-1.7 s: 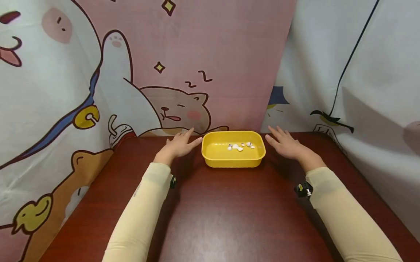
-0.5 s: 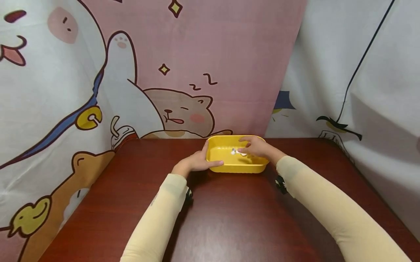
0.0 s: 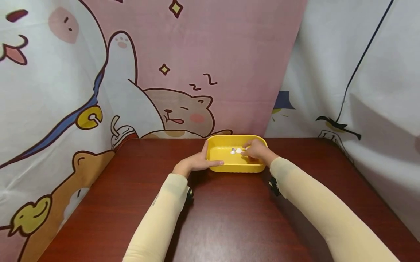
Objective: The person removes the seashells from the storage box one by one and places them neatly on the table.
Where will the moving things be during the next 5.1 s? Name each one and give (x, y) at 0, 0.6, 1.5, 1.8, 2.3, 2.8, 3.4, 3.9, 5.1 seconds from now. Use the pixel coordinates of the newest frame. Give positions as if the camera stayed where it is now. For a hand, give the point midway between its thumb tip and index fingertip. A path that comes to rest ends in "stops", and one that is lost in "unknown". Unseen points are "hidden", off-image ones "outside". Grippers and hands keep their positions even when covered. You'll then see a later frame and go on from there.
white seashell: (243, 153) (243, 153) (243, 153) (241, 149) (239, 146) (236, 145) (233, 152) (228, 169) (212, 192)
right hand: (246, 152) (248, 154) (247, 156) (245, 151) (243, 148) (240, 148) (236, 155) (231, 171) (216, 194)

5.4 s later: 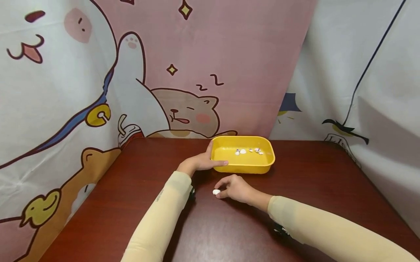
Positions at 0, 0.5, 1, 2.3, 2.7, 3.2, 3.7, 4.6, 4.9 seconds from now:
right hand: (220, 194) (221, 196) (221, 195) (221, 193) (222, 184) (240, 155) (250, 145) (249, 151) (248, 151)

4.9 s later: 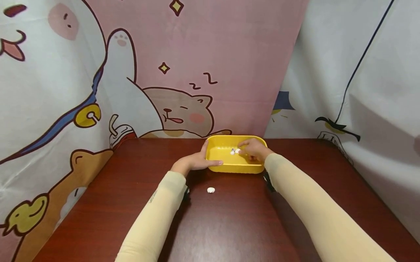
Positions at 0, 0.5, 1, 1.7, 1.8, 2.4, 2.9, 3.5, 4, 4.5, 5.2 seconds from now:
white seashell: (238, 151) (238, 152) (237, 152) (237, 153) (236, 151) (239, 147) (241, 142) (234, 146) (228, 151) (225, 163) (221, 185)
right hand: (243, 150) (243, 153) (242, 153) (242, 153) (241, 153) (244, 148) (245, 145) (239, 149) (233, 154) (229, 166) (226, 189)

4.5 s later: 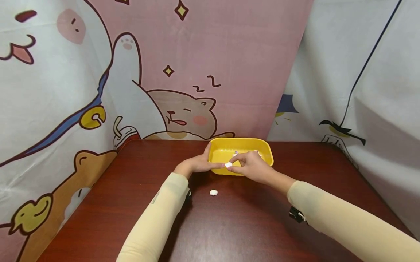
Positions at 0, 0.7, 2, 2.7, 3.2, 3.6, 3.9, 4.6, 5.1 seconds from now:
white seashell: (228, 165) (224, 188) (223, 194) stops
right hand: (232, 169) (229, 191) (228, 194) (230, 195) (231, 196) (231, 196) (231, 196) (236, 169) (250, 147)

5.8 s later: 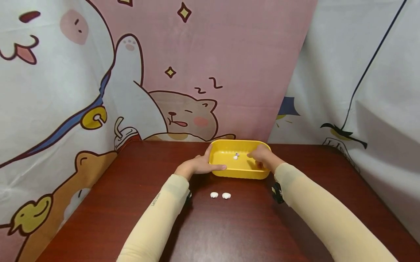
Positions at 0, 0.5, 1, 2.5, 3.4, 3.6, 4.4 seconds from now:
white seashell with dark markings: hidden (249, 153) (240, 153) (238, 154) (232, 163) stops
right hand: (255, 157) (253, 162) (248, 158) (243, 156) (246, 158) (248, 162) (243, 164)

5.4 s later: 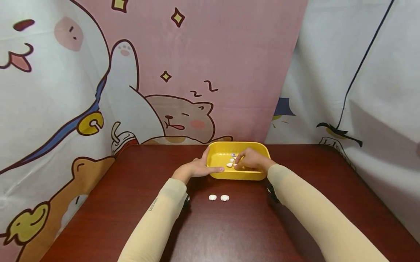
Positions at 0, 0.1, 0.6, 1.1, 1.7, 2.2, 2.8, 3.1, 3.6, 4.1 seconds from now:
small white seashell: (235, 164) (235, 163) (234, 154) (238, 157) (234, 179) (237, 193) (237, 197) stops
right hand: (240, 167) (240, 165) (240, 157) (243, 160) (239, 182) (241, 197) (241, 200) stops

